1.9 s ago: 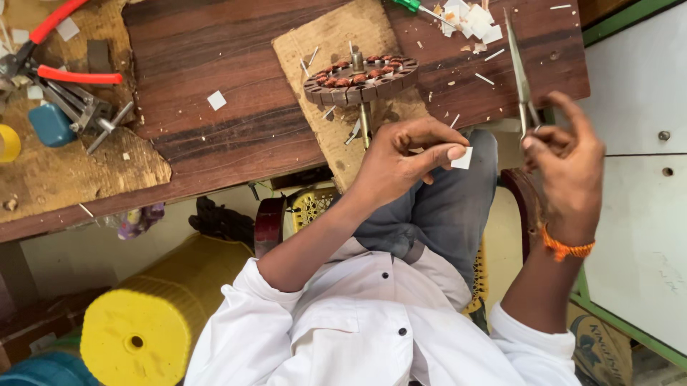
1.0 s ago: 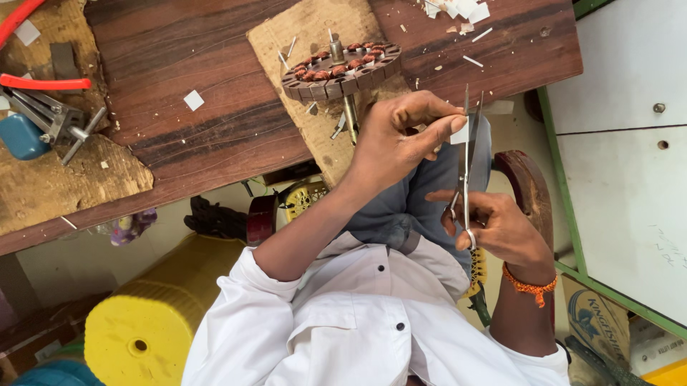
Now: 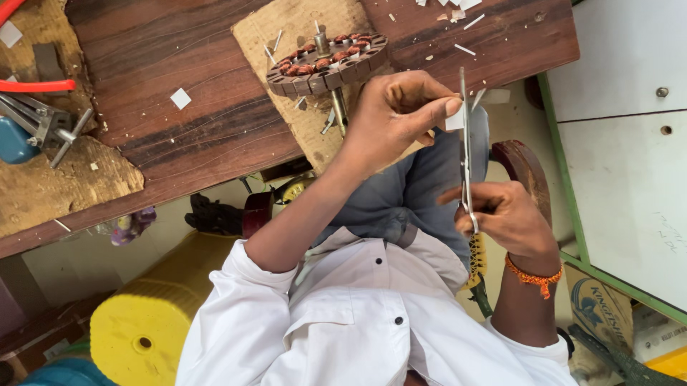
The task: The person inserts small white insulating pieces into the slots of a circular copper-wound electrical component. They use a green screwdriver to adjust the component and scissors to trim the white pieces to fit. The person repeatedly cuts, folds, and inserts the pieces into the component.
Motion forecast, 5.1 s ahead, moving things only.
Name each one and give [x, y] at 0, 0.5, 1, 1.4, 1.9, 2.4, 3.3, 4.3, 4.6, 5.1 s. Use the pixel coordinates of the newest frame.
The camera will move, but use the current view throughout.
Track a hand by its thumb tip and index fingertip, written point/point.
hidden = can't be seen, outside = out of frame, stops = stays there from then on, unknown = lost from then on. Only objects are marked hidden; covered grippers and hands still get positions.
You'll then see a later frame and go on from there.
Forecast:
steel scissors: [466, 153] [548, 136] [527, 148] [512, 140] [512, 129] [442, 162] [445, 153] [557, 112] [516, 113] [459, 160]
small white insulating piece: [455, 118] [438, 153] [440, 168] [435, 155] [427, 136] [428, 113] [431, 104] [444, 90] [443, 94] [458, 109]
left hand: [457, 102]/[456, 104] [441, 163]/[457, 101] [440, 167]/[443, 157] [424, 171]/[438, 158] [420, 134]/[427, 118] [426, 104]/[431, 96] [428, 94]/[434, 88] [427, 92]/[433, 85] [437, 102]/[438, 74] [445, 107]/[451, 92]
right hand: [456, 228]/[446, 203] [465, 167]/[476, 129] [447, 170]/[463, 150] [429, 147]/[451, 136] [436, 173]/[439, 151] [431, 239]/[415, 192] [435, 231]/[422, 189] [489, 196]/[473, 149] [454, 177]/[453, 142] [437, 238]/[428, 196]

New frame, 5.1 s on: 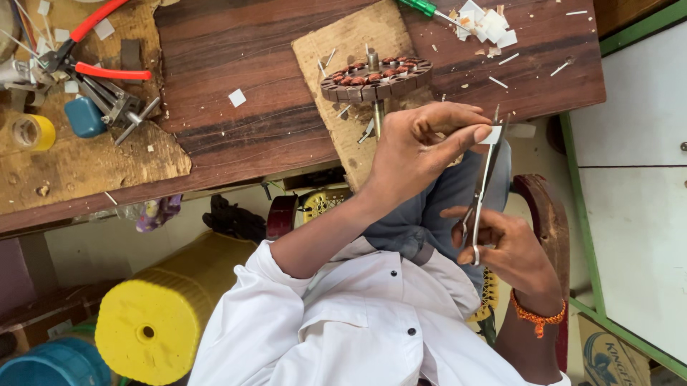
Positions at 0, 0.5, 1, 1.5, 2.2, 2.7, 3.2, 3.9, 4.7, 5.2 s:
steel scissors: [482, 188] [480, 190] [479, 189] [552, 152] [560, 48] [534, 32] stops
small white insulating piece: [489, 135] [484, 132] [480, 132] [471, 116] [426, 145] [440, 145] [464, 137] [470, 157] [450, 134] [482, 139]
left hand: [477, 132]/[484, 120] [477, 128]/[482, 124] [475, 125]/[479, 122] [461, 109]/[469, 108] [442, 144]/[447, 130] [453, 152]/[461, 149] [451, 147]/[454, 126] [464, 152]/[471, 143] [443, 139]/[441, 128] [470, 151]/[471, 132]
right hand: [454, 260]/[448, 219] [454, 260]/[450, 231] [461, 252]/[456, 239] [507, 218]/[505, 185] [579, 98]/[588, 83] [453, 145]/[451, 133] [473, 132]/[468, 131] [474, 148]/[486, 150] [454, 131]/[463, 130] [497, 134]/[507, 116]

